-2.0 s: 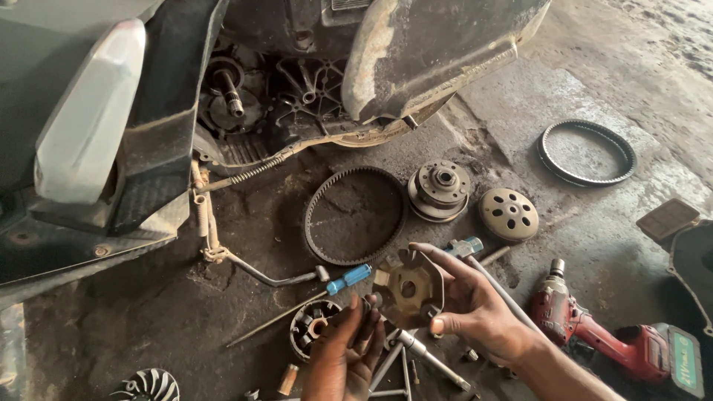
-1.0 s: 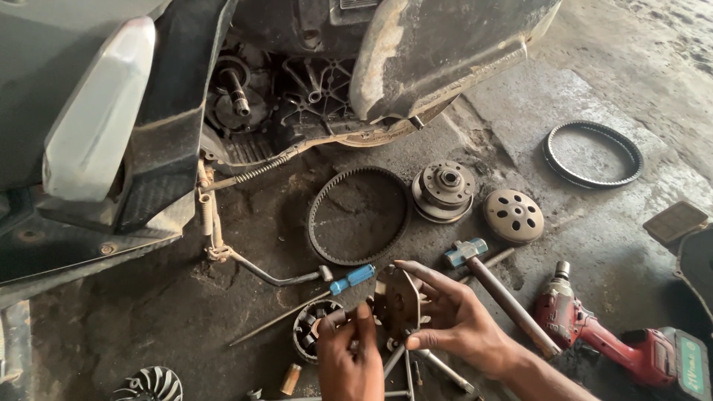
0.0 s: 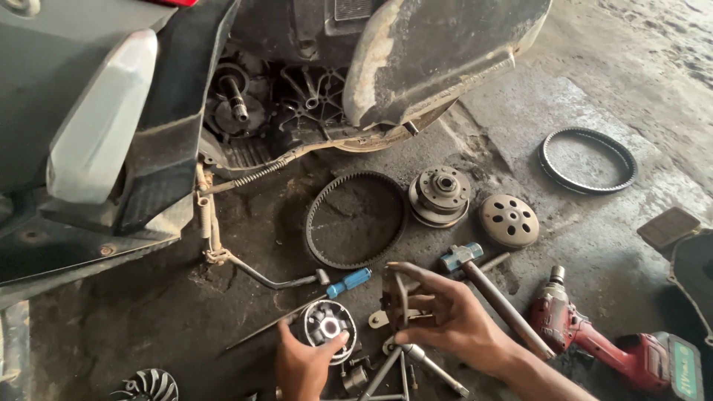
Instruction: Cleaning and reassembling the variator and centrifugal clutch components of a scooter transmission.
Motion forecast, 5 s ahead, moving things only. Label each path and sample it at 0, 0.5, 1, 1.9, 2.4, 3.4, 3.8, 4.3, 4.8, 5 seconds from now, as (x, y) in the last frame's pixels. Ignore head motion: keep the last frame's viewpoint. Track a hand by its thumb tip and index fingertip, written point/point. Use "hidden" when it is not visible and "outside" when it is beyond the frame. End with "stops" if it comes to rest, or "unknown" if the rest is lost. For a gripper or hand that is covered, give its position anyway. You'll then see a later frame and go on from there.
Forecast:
metal variator ramp plate: (396, 303) (384, 301) (363, 321) (364, 325) (362, 327) (354, 330) (360, 327) (374, 325) (385, 332) (389, 332)
round variator pulley with rollers: (330, 329) (342, 319) (356, 330) (361, 333) (361, 335) (351, 334) (358, 330) (369, 326) (379, 331) (383, 331)
left hand: (345, 338)/(291, 318) (349, 315)/(329, 297) (302, 316)/(352, 309) (306, 320)/(359, 316) (313, 320)/(360, 317) (364, 324)/(344, 307) (362, 321)/(344, 307) (369, 319)/(354, 301) (371, 322)/(369, 312) (374, 325)/(371, 319)
right hand: (401, 339)/(392, 262) (386, 340)/(366, 262) (394, 350)/(341, 314) (396, 362)/(344, 325) (397, 362)/(341, 332) (386, 324)/(390, 307) (381, 324)/(396, 305) (383, 314)/(406, 298) stops

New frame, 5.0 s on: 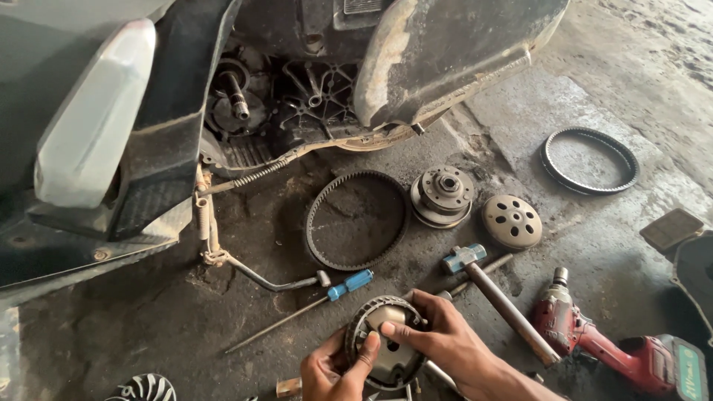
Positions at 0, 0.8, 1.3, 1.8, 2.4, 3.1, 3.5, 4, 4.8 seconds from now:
metal variator ramp plate: (390, 340) (366, 336) (364, 337) (378, 344) (391, 344) (373, 333) (372, 334) (374, 337) (457, 263)
round variator pulley with rollers: (385, 341) (363, 341) (360, 344) (375, 350) (388, 345) (368, 340) (367, 342) (372, 344) (374, 340)
left hand: (375, 334)/(372, 326) (282, 309)/(357, 269) (287, 322)/(360, 280) (373, 330)/(375, 285) (370, 329)/(367, 295) (282, 333)/(350, 278) (290, 334)/(352, 280) (301, 330)/(353, 278) (338, 292)/(372, 272)
right hand: (387, 324)/(405, 301) (403, 326)/(400, 290) (365, 380)/(369, 359) (386, 367)/(394, 355) (432, 285)/(423, 278) (380, 392)/(384, 338) (385, 390)/(389, 340) (390, 389)/(392, 344) (445, 305)/(452, 279)

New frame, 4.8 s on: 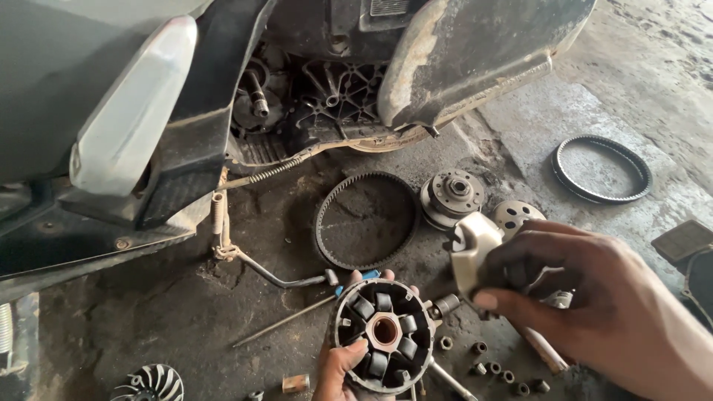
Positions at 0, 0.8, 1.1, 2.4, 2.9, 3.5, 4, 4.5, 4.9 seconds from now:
metal variator ramp plate: (477, 258) (479, 260) (478, 259) (479, 263) (467, 271) (397, 332) (395, 333) (389, 334) (387, 332)
left hand: (351, 285)/(385, 268) (370, 331)/(373, 273) (378, 320)/(366, 274) (367, 309)/(367, 278) (375, 354)/(377, 303) (303, 326)/(375, 280) (305, 324)/(368, 278) (311, 316)/(366, 278) (327, 319)/(367, 281)
right hand: (464, 299)/(471, 275) (481, 301)/(484, 277) (480, 301)/(485, 277) (474, 304)/(486, 279) (472, 316)/(477, 290) (412, 383)/(418, 350) (407, 383)/(420, 344) (396, 383)/(416, 345) (392, 381)/(415, 345)

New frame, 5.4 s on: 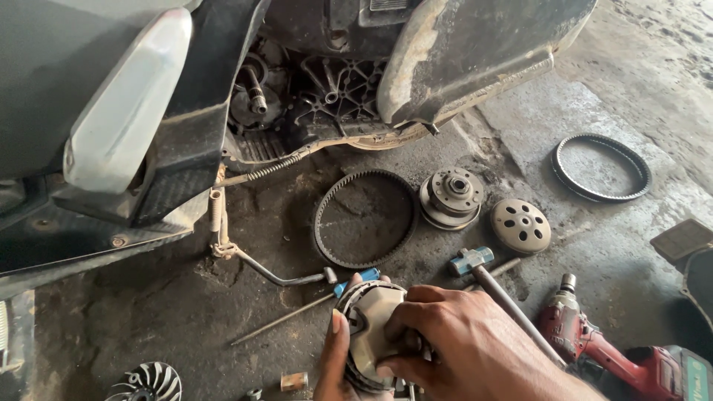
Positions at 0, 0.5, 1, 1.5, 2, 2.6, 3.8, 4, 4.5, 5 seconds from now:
metal variator ramp plate: (379, 330) (377, 330) (377, 328) (368, 330) (349, 339) (352, 347) (383, 331) (387, 334) (365, 317) hidden
round variator pulley with rollers: (374, 335) (373, 336) (373, 335) (364, 336) (347, 336) (349, 342) (377, 333) (384, 334) (363, 315) hidden
steel variator sleeve bushing: (445, 301) (445, 301) (445, 301) (445, 301) hidden hidden hidden hidden hidden (435, 316)
left hand: (328, 315)/(357, 279) (325, 313)/(360, 278) (336, 315)/(358, 280) (336, 315)/(348, 284) (314, 326)/(324, 274) (327, 339)/(326, 275) (372, 324)/(362, 294) (372, 323)/(366, 304) unknown
right hand: (389, 377)/(396, 344) (393, 372)/(394, 346) (390, 372)/(397, 342) (370, 377)/(388, 337) (382, 343)/(388, 323) (385, 331)/(378, 306) (401, 322)/(409, 286) (403, 326)/(396, 303) (414, 342)/(398, 326) (427, 315)/(418, 307)

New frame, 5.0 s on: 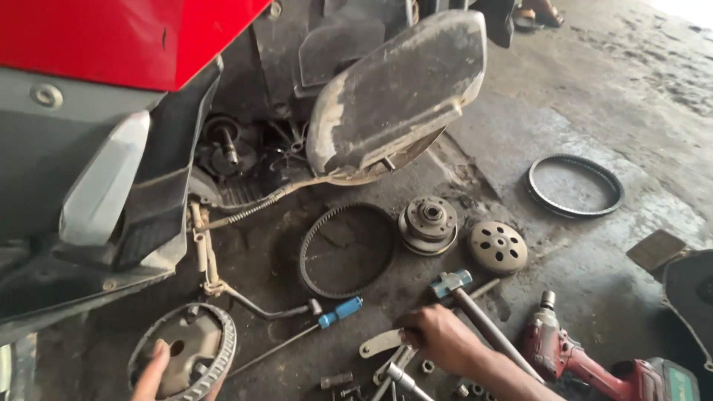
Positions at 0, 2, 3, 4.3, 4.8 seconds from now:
round variator pulley with rollers: hidden (269, 265) (240, 174) (244, 167) (243, 165)
steel variator sleeve bushing: (410, 335) hidden (282, 175) hidden (274, 175)
right hand: (404, 335)/(396, 328) (329, 264)/(320, 229) (247, 185)/(267, 169) (252, 176)/(270, 162) (250, 176)/(267, 166)

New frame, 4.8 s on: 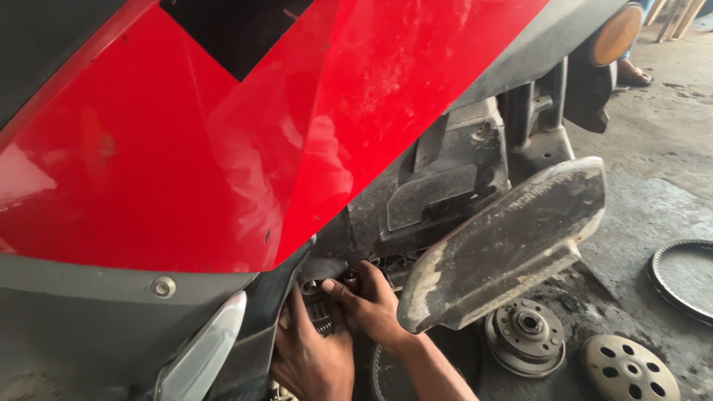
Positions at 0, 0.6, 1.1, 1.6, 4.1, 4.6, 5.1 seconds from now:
left hand: (334, 298)/(291, 275) (321, 294)/(296, 274) (319, 291)/(302, 276) (323, 282)/(311, 265) unknown
right hand: (329, 283)/(342, 264) (325, 275)/(333, 269) (324, 276)/(327, 271) (330, 269)/(329, 265) unknown

